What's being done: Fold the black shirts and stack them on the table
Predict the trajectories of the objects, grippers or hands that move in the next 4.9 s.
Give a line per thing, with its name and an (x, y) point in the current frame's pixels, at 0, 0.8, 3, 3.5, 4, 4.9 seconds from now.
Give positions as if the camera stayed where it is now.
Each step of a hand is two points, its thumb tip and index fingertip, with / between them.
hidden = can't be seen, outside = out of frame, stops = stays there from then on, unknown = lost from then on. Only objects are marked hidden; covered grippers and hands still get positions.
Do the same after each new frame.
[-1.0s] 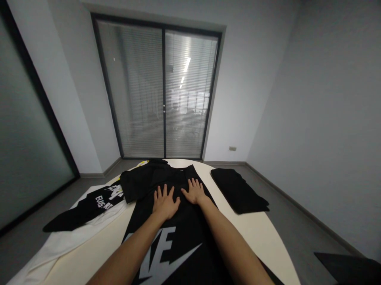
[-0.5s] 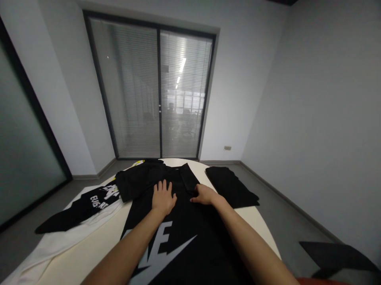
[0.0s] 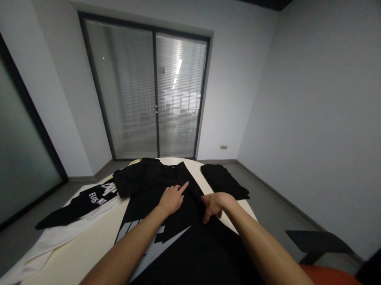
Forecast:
right hand: (206, 228)/(203, 215) outside/(200, 261) (192, 201)/(192, 197) (189, 202)/(190, 189) (184, 193)/(187, 189) (168, 206)/(168, 194)

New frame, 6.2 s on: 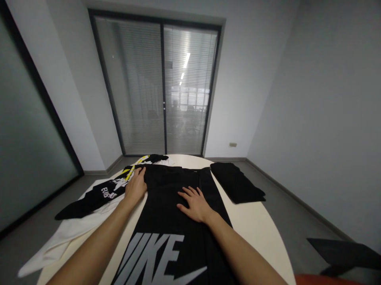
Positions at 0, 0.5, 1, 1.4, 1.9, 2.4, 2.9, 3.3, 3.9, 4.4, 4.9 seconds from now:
black Nike T-shirt: (176, 222) (177, 221) (175, 221) (175, 221) (175, 222) (175, 223) (176, 221) (178, 220) (182, 219) (188, 218) (194, 217)
left hand: (143, 181)/(146, 167) (158, 192)/(171, 183) (165, 195)/(168, 194) (165, 192)/(166, 193) (155, 191)/(154, 189) (156, 190)/(152, 193) (157, 189)/(155, 190) (164, 192)/(162, 189) (169, 204)/(169, 197) (176, 217)/(177, 210) (179, 226)/(177, 227)

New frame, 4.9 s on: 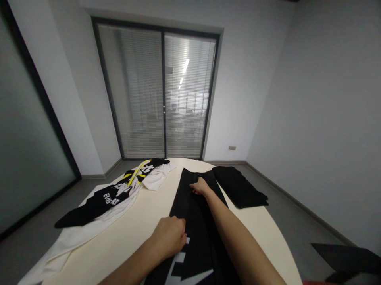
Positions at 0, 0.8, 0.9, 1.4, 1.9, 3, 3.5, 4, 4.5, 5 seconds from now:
left hand: (185, 233)/(182, 234) (176, 224)/(175, 222) (175, 218)/(174, 217) (176, 218)/(174, 223) (182, 245)/(192, 244) (203, 268)/(204, 274) (203, 279)/(215, 239) outside/(217, 249) outside/(215, 239) (204, 284)/(214, 238)
right hand: (189, 185)/(193, 182) (186, 192)/(193, 184) (187, 189)/(192, 182) (181, 191)/(187, 194) (189, 198)/(184, 192) (197, 195)/(193, 193) (197, 194)/(197, 185) (193, 202)/(196, 192) (195, 190)/(195, 188) (192, 177)/(194, 180)

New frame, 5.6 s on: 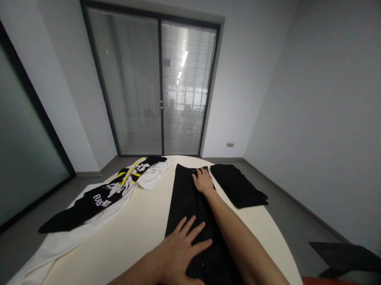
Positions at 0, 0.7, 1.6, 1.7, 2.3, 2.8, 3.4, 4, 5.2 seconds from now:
black Nike T-shirt: (194, 218) (195, 217) (195, 228) (196, 227) (197, 228) (193, 223) (194, 223) (195, 217) (194, 217)
left hand: outside/(213, 242) (201, 276)/(213, 258) (195, 242)/(199, 217) (195, 249)/(200, 220) (197, 269)/(207, 232) (193, 251)/(203, 231) outside/(204, 232) outside/(200, 230) outside/(205, 257)
right hand: (193, 175)/(198, 169) (195, 176)/(200, 170) (197, 205)/(199, 193) (197, 207)/(199, 194) (202, 208)/(198, 196) (201, 219)/(200, 202) (201, 229)/(199, 206) (204, 221)/(202, 204) (205, 223)/(201, 213)

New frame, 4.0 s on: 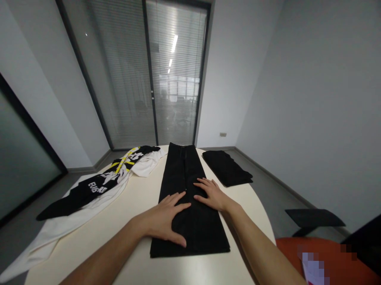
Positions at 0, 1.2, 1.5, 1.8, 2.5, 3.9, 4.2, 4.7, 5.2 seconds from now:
left hand: (184, 249)/(191, 204) (191, 258)/(195, 223) (182, 234)/(184, 230) (183, 213)/(181, 213) (182, 242)/(183, 235) (172, 215)/(173, 212) (170, 233)/(164, 231) (173, 201)/(171, 201) (170, 195)/(169, 193)
right hand: (195, 197)/(193, 184) (196, 199)/(193, 191) (190, 208)/(191, 209) (189, 236)/(183, 210) (194, 244)/(197, 222) (191, 210)/(189, 210) (197, 240)/(196, 233) (199, 206)/(190, 186) (194, 199)/(193, 185)

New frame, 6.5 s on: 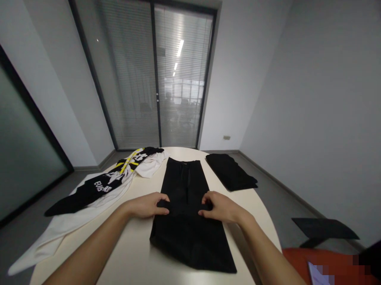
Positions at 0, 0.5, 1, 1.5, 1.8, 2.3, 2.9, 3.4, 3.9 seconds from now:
black Nike T-shirt: (188, 211) (187, 203) (186, 220) (186, 220) (186, 227) (187, 224) (187, 229) (186, 228) (185, 225)
left hand: (170, 213)/(169, 210) (172, 189)/(173, 187) (169, 214)/(169, 210) (170, 194)/(169, 193) (169, 211)/(169, 208) (169, 193)/(170, 185) (168, 190)/(168, 184) (168, 188)/(168, 178) (182, 203)/(181, 190)
right hand: (202, 215)/(203, 206) (200, 191)/(200, 187) (206, 218)/(205, 212) (201, 200)/(196, 190) (207, 216)/(198, 207) (204, 196)/(200, 187) (207, 191)/(202, 181) (204, 188)/(201, 181) (189, 206)/(191, 190)

